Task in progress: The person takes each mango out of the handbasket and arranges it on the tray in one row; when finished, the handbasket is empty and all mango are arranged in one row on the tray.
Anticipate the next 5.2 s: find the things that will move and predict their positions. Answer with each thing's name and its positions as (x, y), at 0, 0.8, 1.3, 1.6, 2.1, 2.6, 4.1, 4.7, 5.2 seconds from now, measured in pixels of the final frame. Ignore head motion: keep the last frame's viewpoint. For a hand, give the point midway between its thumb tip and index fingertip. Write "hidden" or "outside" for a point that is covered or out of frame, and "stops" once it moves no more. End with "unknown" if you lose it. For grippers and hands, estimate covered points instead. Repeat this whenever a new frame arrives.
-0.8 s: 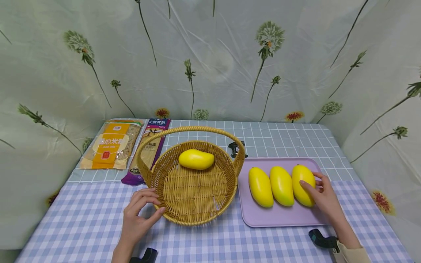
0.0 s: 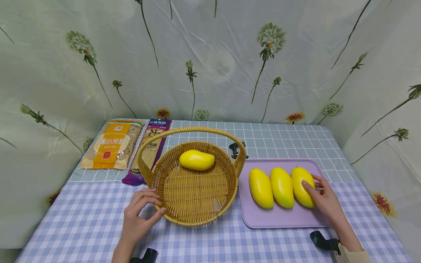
right hand: (309, 181) (314, 180) (293, 181) (272, 181) (234, 183) (203, 179) (187, 155) (188, 158) (188, 162)

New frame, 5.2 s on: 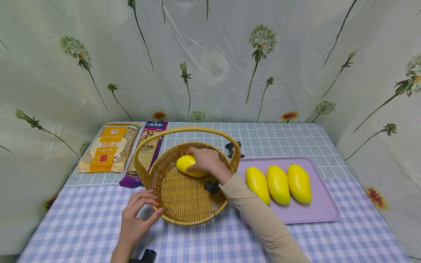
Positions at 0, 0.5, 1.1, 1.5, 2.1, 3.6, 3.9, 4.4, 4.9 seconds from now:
yellow mango: (193, 166) (194, 171) (196, 178) (194, 179) (190, 179) (241, 180) (259, 176) (286, 173) (311, 172)
right hand: (184, 163) (184, 168) (186, 177) (185, 176) (184, 175) (243, 179) (262, 175) (289, 170) (316, 166)

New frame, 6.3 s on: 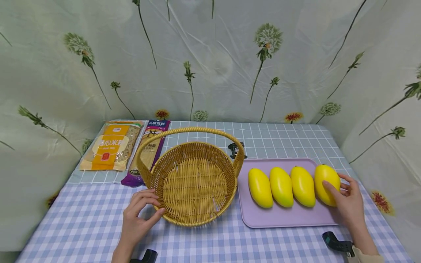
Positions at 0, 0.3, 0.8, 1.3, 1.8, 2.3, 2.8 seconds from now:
right hand: (334, 179) (333, 180) (329, 179) (326, 179) (325, 179) (330, 179) (336, 180)

